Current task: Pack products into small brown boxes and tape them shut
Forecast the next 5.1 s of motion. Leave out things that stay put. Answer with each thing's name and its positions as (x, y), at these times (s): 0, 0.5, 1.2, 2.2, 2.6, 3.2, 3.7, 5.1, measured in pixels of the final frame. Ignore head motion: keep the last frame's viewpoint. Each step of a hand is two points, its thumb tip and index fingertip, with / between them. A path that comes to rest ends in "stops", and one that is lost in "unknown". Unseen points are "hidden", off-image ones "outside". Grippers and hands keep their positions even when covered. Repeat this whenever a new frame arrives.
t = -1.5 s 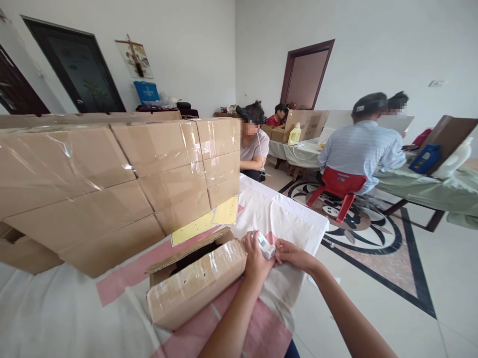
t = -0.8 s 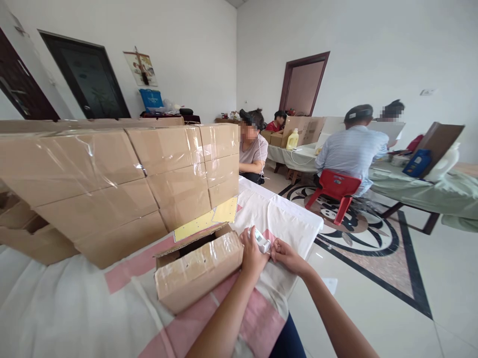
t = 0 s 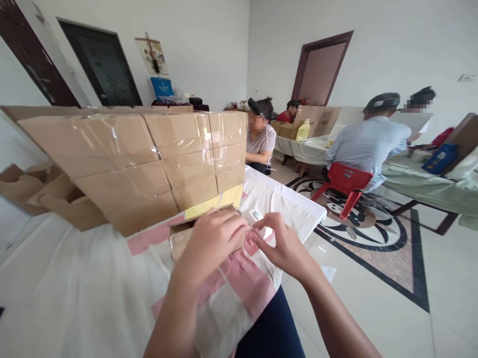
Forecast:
small brown cardboard box: (196, 237) (206, 238) (205, 237) (204, 235) (204, 236) (204, 237) (213, 233) (256, 178)
strip of clear tape: (249, 229) (189, 230) (197, 226) (198, 226) (196, 226) (196, 228) hidden hidden
left hand: (244, 226)/(244, 234) (169, 229)/(165, 240) (182, 223)/(178, 236) (184, 226)/(173, 235) (179, 234)/(177, 234) (183, 231)/(176, 227) (182, 223)/(184, 220) (169, 225)/(167, 233)
right hand: (256, 236)/(258, 224) (208, 233)/(209, 215) (210, 230)/(209, 216) (210, 229)/(209, 216) (211, 229)/(209, 217) (211, 229)/(208, 218) (228, 228)/(230, 200) (254, 190)/(270, 177)

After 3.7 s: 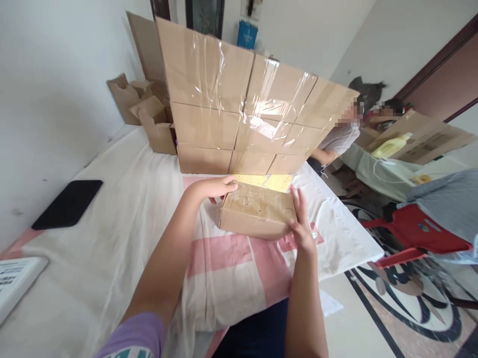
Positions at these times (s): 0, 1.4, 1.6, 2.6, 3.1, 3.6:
small brown cardboard box: (258, 211) (316, 177) stops
white tape dispenser: (313, 232) (313, 232) (313, 232) (312, 214) (315, 217) (315, 217)
left hand: (240, 189)/(238, 185) (225, 183)/(218, 189) (222, 181)/(217, 186) (214, 170)/(212, 184) (229, 209)/(229, 211) (227, 218)/(231, 207)
right hand: (288, 218)/(297, 191) (317, 190)/(342, 185) (308, 200)/(315, 198) (309, 212)/(320, 205) (277, 224)/(280, 213) (276, 230)/(279, 218)

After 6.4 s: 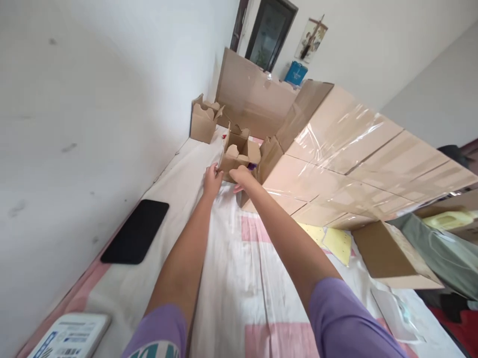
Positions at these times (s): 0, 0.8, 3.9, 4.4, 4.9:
small brown cardboard box: (238, 158) (229, 158) hidden hidden (313, 351)
purple tissue pack: (252, 167) (249, 164) outside outside (364, 344)

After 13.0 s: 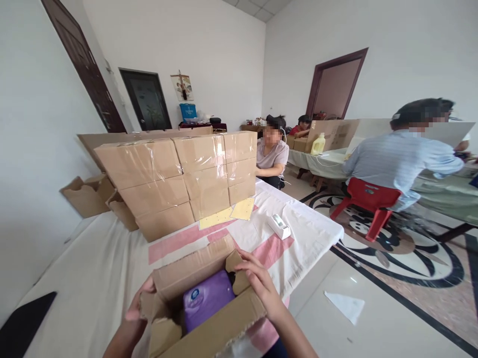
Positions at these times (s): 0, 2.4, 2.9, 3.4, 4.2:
small brown cardboard box: (203, 303) (206, 272) stops
right hand: (247, 270)/(234, 269) (240, 253)/(237, 240) stops

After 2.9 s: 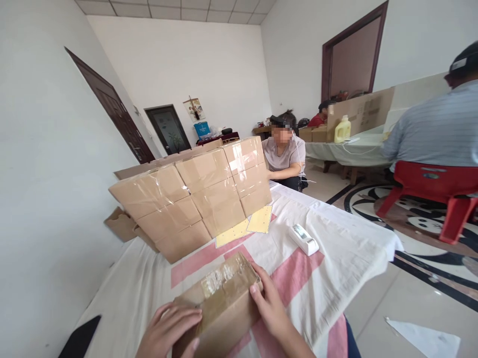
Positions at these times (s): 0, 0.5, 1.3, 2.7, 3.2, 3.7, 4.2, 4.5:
right hand: (251, 285)/(250, 264) (252, 285)/(251, 264) (253, 284)/(250, 263) (317, 236)/(316, 243) (312, 227)/(314, 232) (305, 229)/(309, 235) (308, 234)/(310, 231) (312, 241)/(313, 236)

